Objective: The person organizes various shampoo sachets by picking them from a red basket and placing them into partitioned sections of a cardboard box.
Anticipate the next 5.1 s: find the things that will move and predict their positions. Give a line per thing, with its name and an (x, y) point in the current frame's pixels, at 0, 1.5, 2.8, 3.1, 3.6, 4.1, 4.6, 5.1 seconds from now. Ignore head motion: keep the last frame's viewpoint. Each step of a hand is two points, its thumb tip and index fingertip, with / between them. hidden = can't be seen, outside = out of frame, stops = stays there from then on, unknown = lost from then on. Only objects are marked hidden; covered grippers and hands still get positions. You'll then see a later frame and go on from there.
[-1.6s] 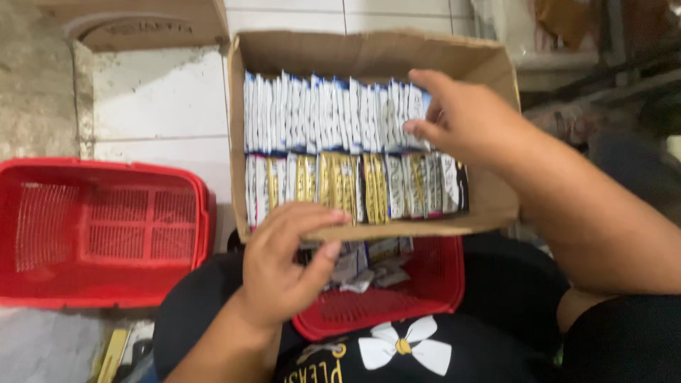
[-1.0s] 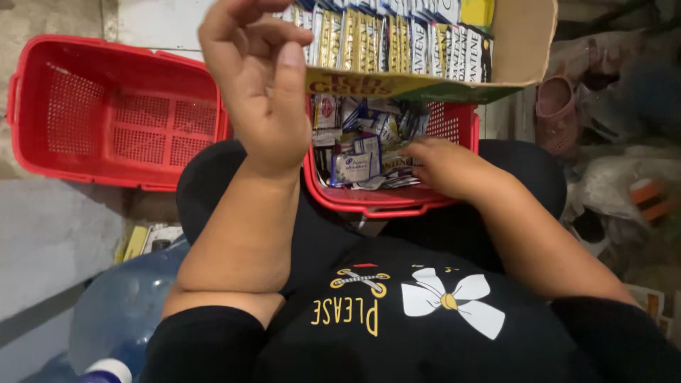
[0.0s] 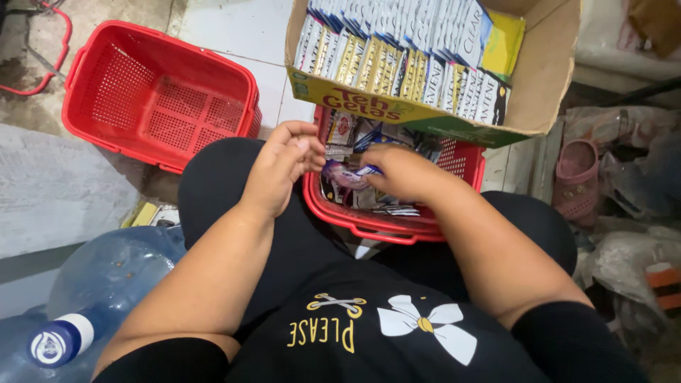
stack of Head & Shoulders and Pantene sachets: (351, 173) (337, 148) (291, 124) (302, 128) (338, 175) (341, 177) (303, 135) (284, 128)
left hand: (304, 142)/(312, 126) (323, 151)/(337, 136) (282, 132)/(289, 117) (291, 135)/(297, 119) (334, 175)/(348, 166) (334, 174)/(344, 165) (292, 138)/(299, 126) (271, 131)/(277, 116)
right hand: (366, 181)/(365, 169) (358, 163)/(367, 126) (357, 180)/(345, 147) (374, 181)/(362, 155) (347, 173)/(353, 150) (358, 158)/(354, 141) (374, 196)/(349, 166) (373, 198)/(363, 175)

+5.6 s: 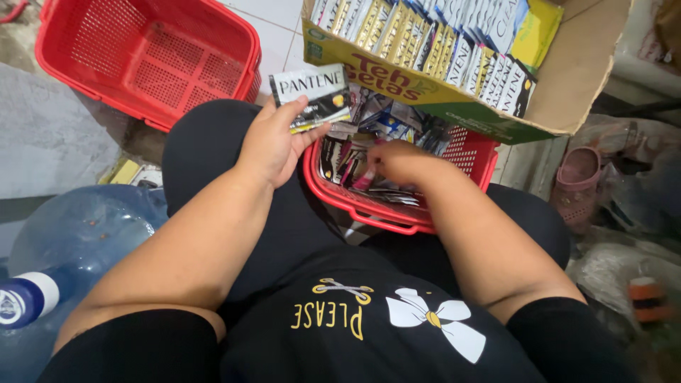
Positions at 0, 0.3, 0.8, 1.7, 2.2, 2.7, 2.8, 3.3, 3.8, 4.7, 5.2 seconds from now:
stack of Head & Shoulders and Pantene sachets: (311, 97) (343, 129) (356, 174) (354, 160) (332, 148) (367, 178) (368, 176) (311, 105) (312, 107) (355, 159) (375, 158)
pink Pantene sachet: (365, 177) (378, 168) (359, 173) (354, 159) (332, 148) hidden hidden hidden hidden hidden hidden
gold Pantene sachet: hidden hidden hidden hidden (413, 151) (373, 174) (370, 175) (311, 105) (312, 107) (351, 150) hidden
left hand: (301, 100)/(309, 87) (332, 131)/(342, 117) (354, 166)/(366, 162) (347, 154)/(356, 155) (326, 143)/(337, 136) (354, 144)/(374, 159) (360, 163)/(374, 163) (299, 107)/(304, 92) (299, 108)/(305, 93) (351, 154)/(365, 146) (363, 152)/(374, 134)
right hand: (374, 172)/(370, 168) (387, 150)/(382, 141) (364, 144)/(362, 131) (357, 166)/(361, 161) (417, 118)/(409, 113) (367, 137)/(368, 116) (366, 140)/(368, 117) (374, 170)/(359, 150) (374, 183)/(364, 168) (397, 152)/(398, 138) (394, 141)/(407, 103)

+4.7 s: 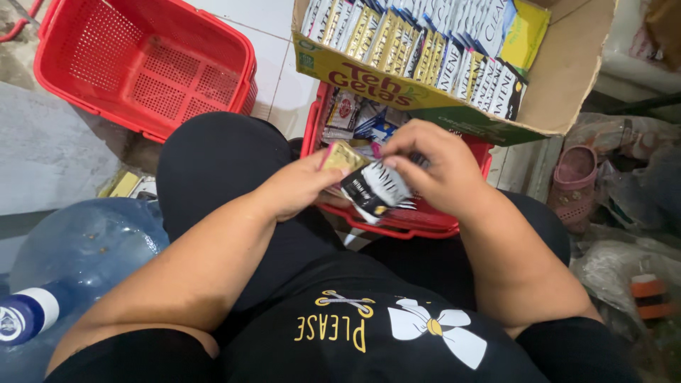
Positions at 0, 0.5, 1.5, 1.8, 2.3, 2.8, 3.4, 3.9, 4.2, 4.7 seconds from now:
stack of Head & Shoulders and Pantene sachets: (347, 170) (365, 170) (420, 104) (487, 90) (551, 32) (576, 75) (524, 92) (520, 90) (514, 92) (510, 93)
left hand: (343, 166)/(357, 157) (354, 164)/(365, 145) (391, 114)/(416, 108) (458, 91)/(485, 88) (548, 44)/(551, 30) (527, 133)/(511, 99) (519, 126)/(493, 89) (521, 127)/(517, 82) (520, 129)/(512, 90) (507, 133)/(514, 58)
right hand: (386, 166)/(387, 152) (383, 154)/(394, 117) (480, 188)/(528, 4) (555, 144)/outside (635, 50)/outside (603, 71)/(603, 31) (548, 89)/(550, 56) (537, 102)/(558, 43) (520, 105)/(536, 55) (525, 73)/outside

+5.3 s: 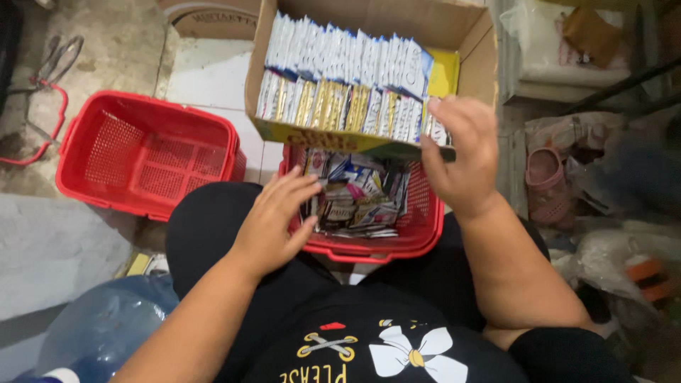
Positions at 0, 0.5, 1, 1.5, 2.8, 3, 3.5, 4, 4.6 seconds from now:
stack of Pantene sachets: hidden hidden hidden (282, 209) (306, 233) (299, 220) (299, 231) (261, 210) (258, 212)
left hand: (313, 218)/(316, 187) (277, 208)/(275, 185) (258, 224)/(253, 195) (284, 210)/(286, 194) (294, 212)/(315, 216) (285, 208)/(306, 210) (292, 218)/(309, 210) (254, 205)/(266, 184) (246, 198)/(274, 185)
right hand: (423, 137)/(432, 110) (362, 236)/(350, 217) (339, 234)/(338, 230) (315, 194)/(311, 190) (324, 200)/(323, 194) (336, 179)/(335, 172) (306, 205)/(310, 197) (334, 231)/(318, 212) (326, 214)/(324, 209)

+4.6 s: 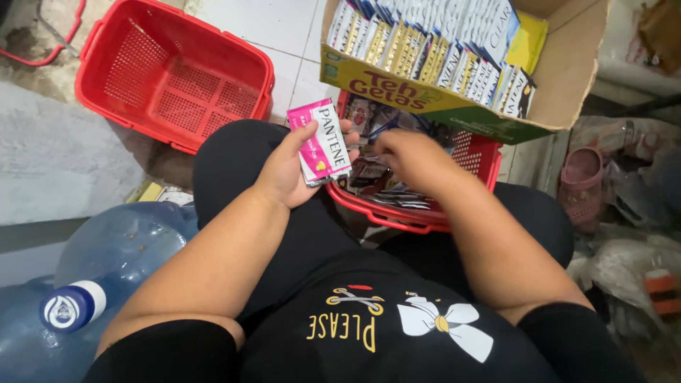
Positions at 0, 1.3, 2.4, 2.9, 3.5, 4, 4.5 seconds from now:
stack of Pantene sachets: (320, 141) (322, 143) (319, 144) (320, 146) (354, 180) (398, 152) outside
left hand: (313, 122)/(340, 115) (312, 119)/(328, 97) (319, 133)/(321, 94) (294, 108)/(325, 95) (362, 167)/(363, 132) (411, 154)/(384, 85) (506, 92)/(533, 88)
right hand: (382, 159)/(381, 153) (373, 178)/(370, 171) (372, 173)/(363, 157) (372, 164)/(367, 158) (373, 159)/(373, 144) (412, 157)/(393, 123) outside

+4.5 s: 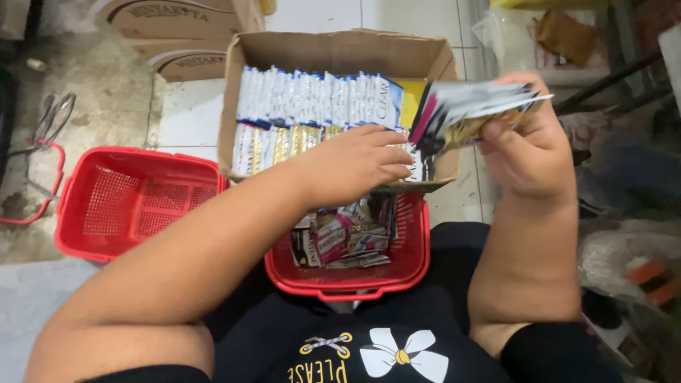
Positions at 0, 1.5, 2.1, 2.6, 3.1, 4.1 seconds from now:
cardboard Teh Gelas box: (340, 112) (340, 112) (340, 112) (340, 112) (340, 112) (346, 150)
stack of Pantene sachets: (473, 113) (412, 153) (414, 148) (400, 157) stops
left hand: (381, 182)/(404, 172) (372, 170)/(388, 164) (388, 164)/(409, 132) (364, 146)/(380, 96) (208, 233)/(186, 208) (242, 203)/(220, 190)
right hand: (493, 124)/(498, 89) (428, 149)/(419, 123) (427, 136)/(418, 109) (423, 142)/(406, 128) (399, 151)/(392, 141) (330, 222)/(315, 189)

